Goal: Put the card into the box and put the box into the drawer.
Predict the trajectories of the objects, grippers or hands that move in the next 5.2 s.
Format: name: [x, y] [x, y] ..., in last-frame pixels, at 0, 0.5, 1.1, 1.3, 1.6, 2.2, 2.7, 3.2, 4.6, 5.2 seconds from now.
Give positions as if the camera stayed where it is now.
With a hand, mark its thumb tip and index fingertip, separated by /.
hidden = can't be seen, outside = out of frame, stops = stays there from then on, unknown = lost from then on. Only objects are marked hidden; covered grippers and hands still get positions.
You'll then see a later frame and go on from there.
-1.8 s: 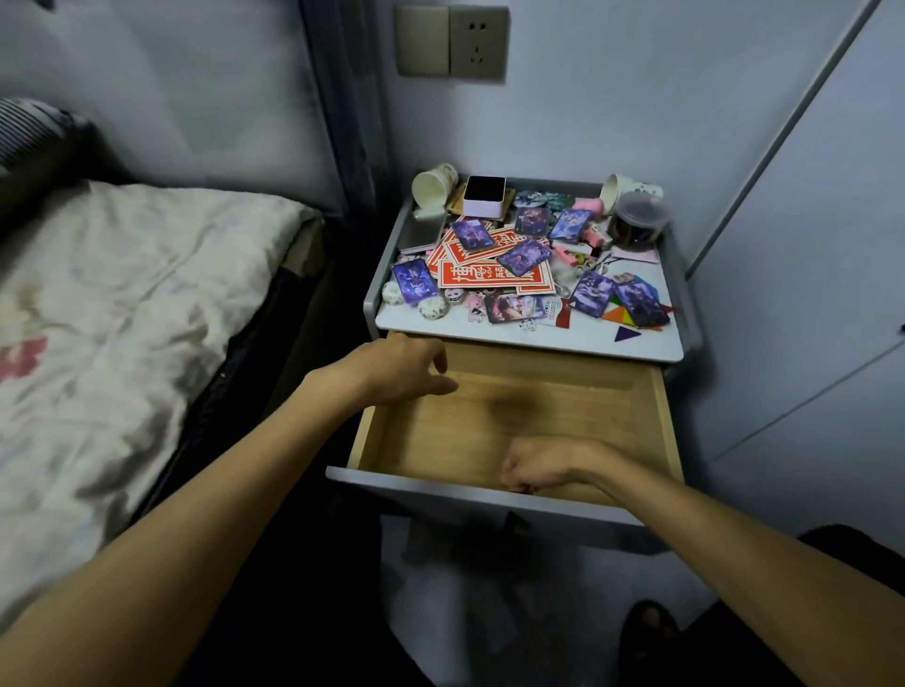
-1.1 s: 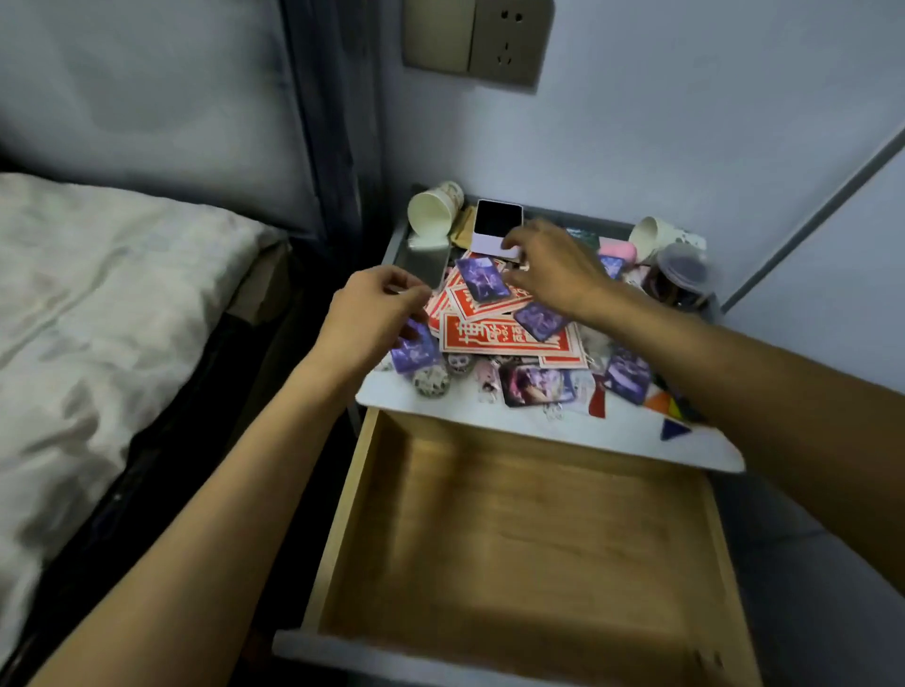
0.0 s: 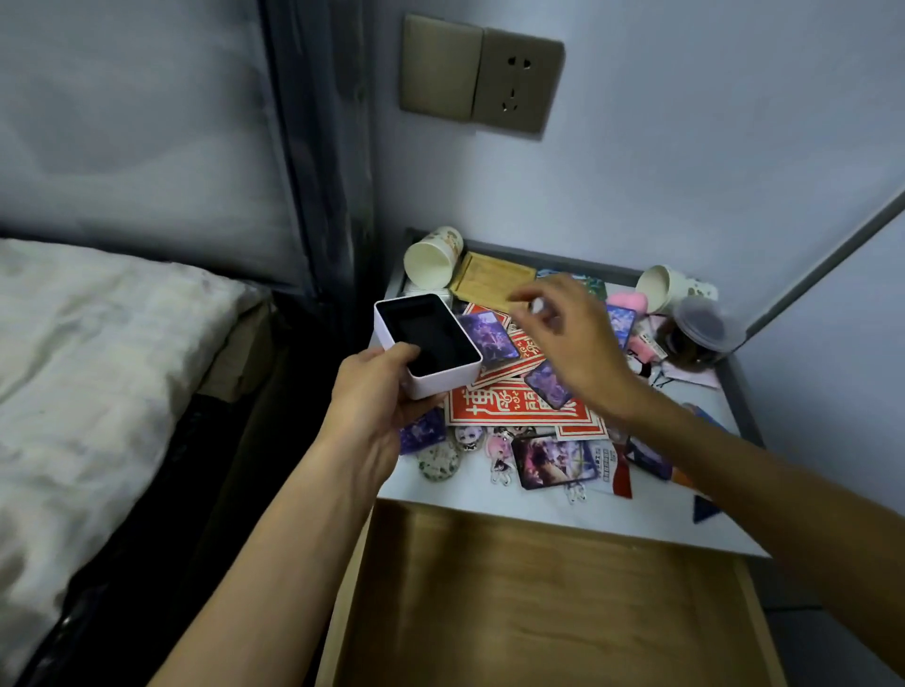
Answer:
white tin box: [428, 343] [455, 340] [467, 345] [467, 344] [458, 344] [465, 358] [446, 363] [457, 357] [361, 323] [355, 331]
purple and pink picture card: hidden [559, 297] [607, 324] [602, 315] [619, 278] [496, 305] [453, 320] [454, 341] [344, 308] [333, 319]
light blue picture card: [619, 324] [619, 324] [619, 324] [593, 335] [594, 311] [456, 347] [446, 364] hidden hidden hidden
violet picture card: [550, 384] [550, 384] [550, 384] [550, 384] [550, 384] [550, 384] hidden hidden [493, 324] [498, 298]
left hand: [417, 351]/[424, 354] [442, 346]/[445, 344] [454, 349]/[452, 345] [454, 348]/[458, 346] [442, 345]/[449, 341] [452, 348]/[467, 352] [439, 349]/[454, 350] [453, 349]/[467, 350] [354, 314]/[374, 312] [346, 318]/[368, 321]
right hand: [512, 314]/[511, 297] [548, 315]/[574, 287] [585, 341]/[614, 338] [582, 336]/[614, 325] [623, 294]/[634, 288] [481, 326]/[489, 304] [455, 323]/[473, 336] [451, 341]/[473, 353] [478, 327]/[497, 297] [493, 301]/[516, 273]

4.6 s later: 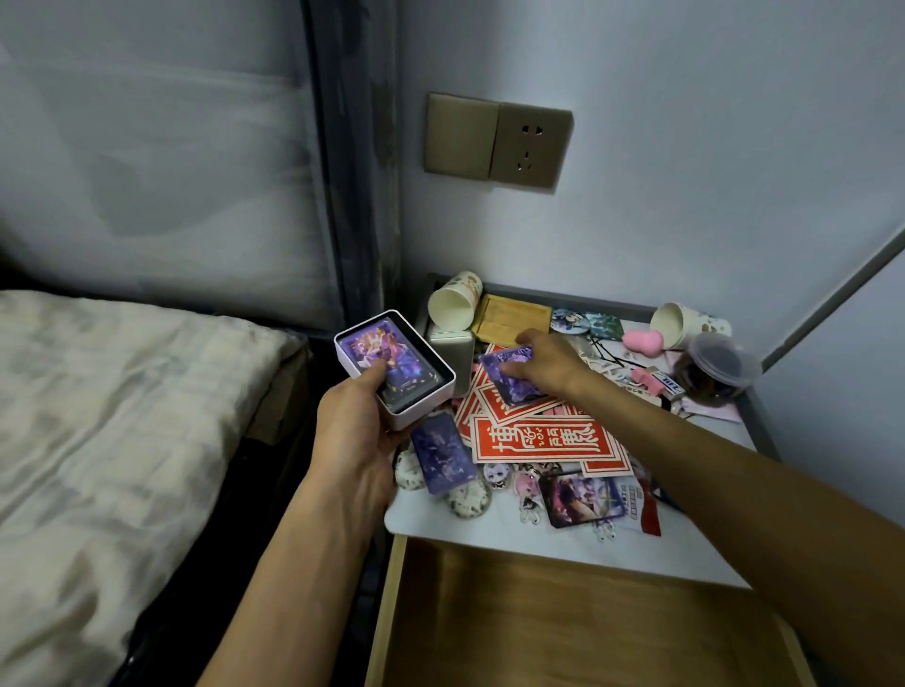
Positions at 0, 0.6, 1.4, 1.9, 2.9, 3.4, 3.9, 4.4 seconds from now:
white tin box: [396, 370] [392, 378] [432, 389] [434, 393] [423, 383] [367, 369] [342, 370] [403, 383]
violet picture card: [515, 364] [519, 341] [460, 362] [432, 381] [423, 376] [366, 365] [338, 366] [402, 378]
dark purple picture card: [509, 384] [513, 375] [419, 376] hidden hidden hidden hidden hidden
black and pink picture card: [583, 499] [583, 499] [583, 499] [583, 499] [577, 495] [527, 434] [458, 453] [552, 411]
blue-violet picture card: [443, 453] [443, 453] [443, 453] [443, 453] [443, 453] [443, 453] [443, 453] [530, 456]
left hand: [390, 362]/[408, 359] [384, 366]/[404, 369] [430, 384]/[445, 384] [427, 382]/[440, 385] [418, 376]/[430, 379] [365, 365]/[380, 362] [338, 368]/[353, 365] [401, 380]/[412, 381]
right hand: [500, 368]/[517, 338] [514, 343]/[535, 316] [463, 341]/[455, 314] [422, 357]/[434, 326] [557, 494]/[551, 469] [504, 404]/[493, 406] [430, 444]/[438, 413] [529, 374]/[524, 378]

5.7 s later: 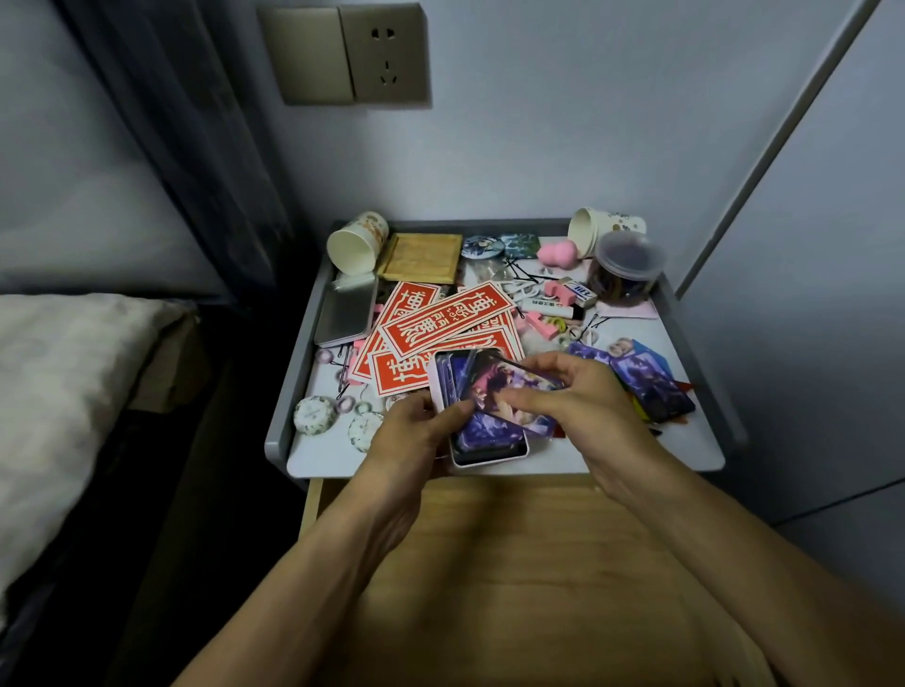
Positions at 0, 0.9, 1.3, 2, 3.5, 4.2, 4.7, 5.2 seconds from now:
white tin box: [478, 411] [477, 412] [497, 439] [493, 432] [502, 419] [501, 428] [496, 418] [491, 414]
violet picture card: hidden [474, 402] [487, 446] [484, 405] hidden hidden hidden hidden
black and pink picture card: [512, 392] [558, 409] [542, 408] [549, 397] [503, 411] [502, 422] [496, 410] [493, 406]
blue-violet picture card: [481, 422] [550, 455] [543, 443] [518, 447] hidden hidden hidden hidden
dark navy picture card: [652, 385] [652, 385] [652, 385] [652, 385] [652, 385] [652, 385] [643, 371] [644, 343]
left hand: [471, 403]/[476, 398] [468, 406]/[478, 407] [495, 432]/[503, 428] [490, 417]/[498, 421] [484, 402]/[500, 416] [490, 409]/[504, 428] [486, 417]/[494, 419] [482, 410]/[489, 413]
right hand: [502, 397]/[511, 367] [547, 409]/[521, 382] [531, 409]/[534, 366] [544, 388]/[538, 363] [484, 428]/[473, 346] [480, 457]/[470, 355] [625, 368]/[657, 340] [630, 356]/[643, 338]

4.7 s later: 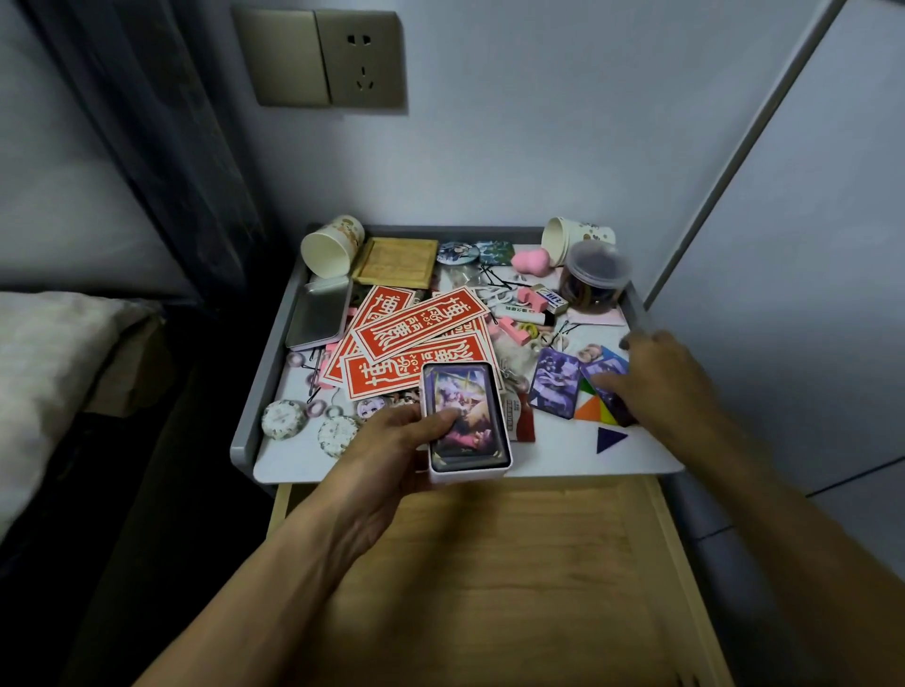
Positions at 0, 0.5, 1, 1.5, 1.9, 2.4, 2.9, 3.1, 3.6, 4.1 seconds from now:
white tin box: [465, 421] [461, 417] [455, 414] [454, 410] [470, 416] [468, 421] [477, 426] [474, 427] [457, 415] [437, 413]
dark navy picture card: [611, 375] [612, 348] [555, 365] [602, 326] [514, 387] [494, 405] [478, 418] [474, 419] [454, 410] [430, 409]
purple and white picture card: [556, 382] [556, 382] [556, 382] [579, 355] [475, 401] [457, 413] hidden hidden hidden hidden
left hand: [456, 420]/[464, 422] [451, 412]/[459, 416] [447, 410]/[455, 411] [444, 406]/[454, 408] [462, 411]/[470, 407] [460, 418]/[466, 412] [468, 425]/[474, 420] [465, 421]/[472, 417] [449, 411]/[459, 413] [422, 399]/[434, 403]
right hand: [592, 372]/[624, 346] [598, 361]/[610, 343] [529, 392]/[574, 347] [588, 327]/[611, 305] [494, 383]/[492, 372] [496, 381]/[497, 402] [472, 392]/[494, 382] [468, 401]/[481, 368] [444, 448]/[444, 350] [421, 442]/[418, 352]

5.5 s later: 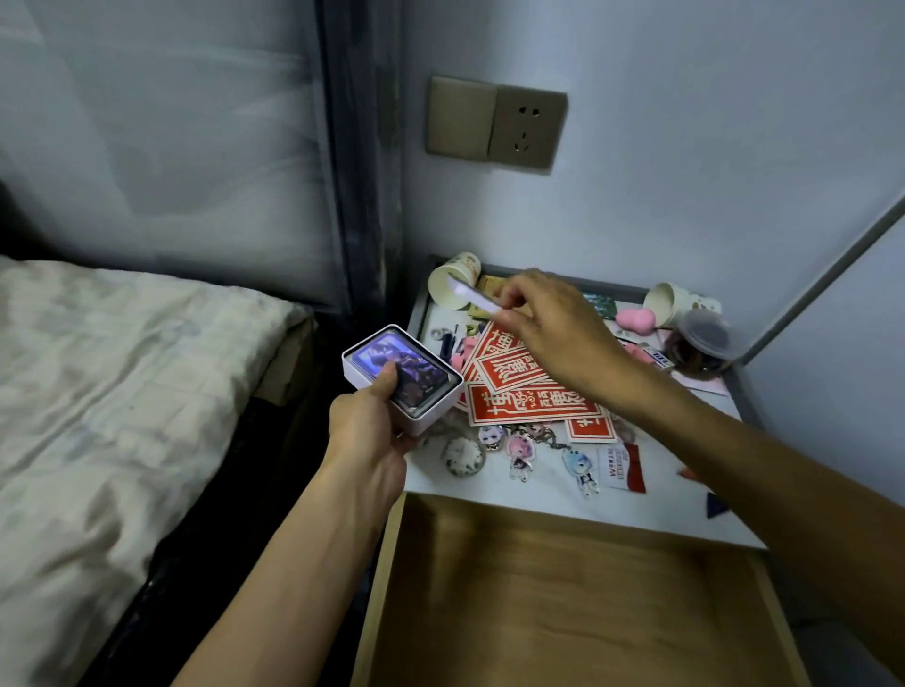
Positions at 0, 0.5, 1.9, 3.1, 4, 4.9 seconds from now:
white tin box: [403, 378] [547, 445] [585, 450] [603, 450] [601, 450] [557, 509]
tin lid with picture: [478, 297] [608, 406] [616, 429] [609, 436] [608, 436] [557, 500]
dark navy picture card: [403, 371] [530, 418] [570, 433] hidden hidden hidden
left hand: [408, 367]/[419, 372] [539, 426]/[552, 432] [562, 409]/[592, 420] [599, 431]/[635, 432] [599, 438]/[607, 429] [545, 422]/[502, 454]
right hand: [504, 311]/[510, 316] [641, 419]/[643, 387] [596, 450]/[627, 405] [581, 453]/[637, 413] [585, 456]/[640, 406] [593, 501]/[576, 484]

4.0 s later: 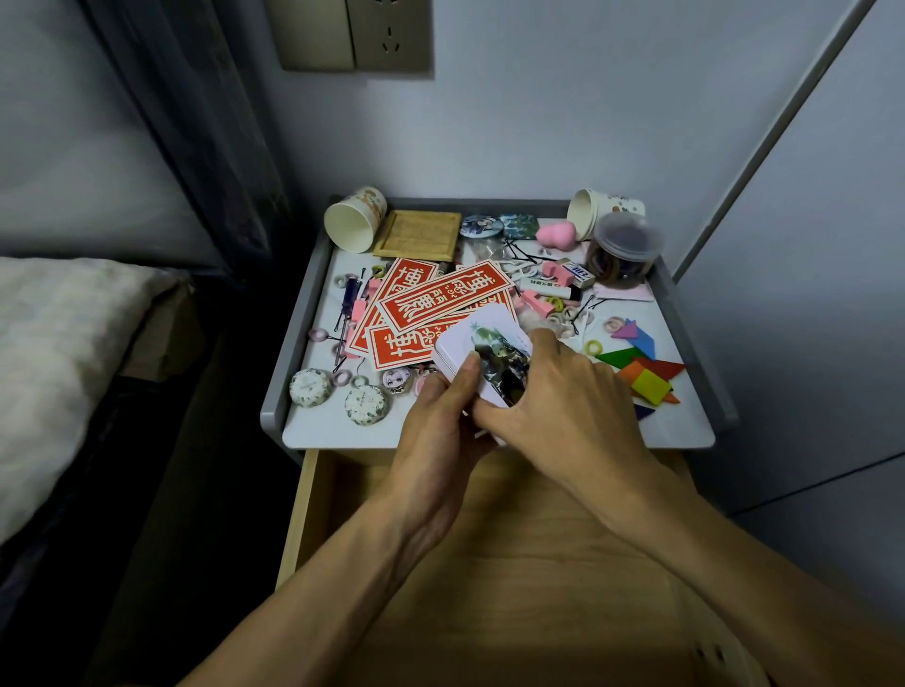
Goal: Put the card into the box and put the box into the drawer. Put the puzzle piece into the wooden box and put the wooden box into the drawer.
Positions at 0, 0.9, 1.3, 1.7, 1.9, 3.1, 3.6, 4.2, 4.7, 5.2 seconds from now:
white tin box: [481, 374] [438, 452] [401, 570] [386, 526] [364, 520] [359, 511] stops
tin lid with picture: [489, 358] [440, 443] [404, 556] [386, 516] [365, 510] [358, 507] stops
shallow square wooden box: [417, 235] [417, 235] [417, 235] [417, 235] [417, 235] [417, 235] [417, 235] [421, 231] [480, 355] [500, 376]
left hand: [478, 362]/[495, 351] [407, 353]/[390, 395] [380, 444]/[348, 468] [302, 497]/[302, 494] [298, 493]/[301, 484] [325, 469]/[315, 471] [311, 340]/[333, 327] [327, 313]/[347, 304] [466, 378]/[473, 380] [485, 396]/[482, 381]
right hand: [463, 384]/[527, 322] [474, 429]/[464, 414] [444, 534]/[437, 528] [417, 503]/[423, 501] [399, 494]/[405, 500] [418, 496]/[430, 504] [431, 266]/[437, 254] [443, 235]/[443, 222] [515, 405]/[508, 380] [623, 397]/[640, 360]

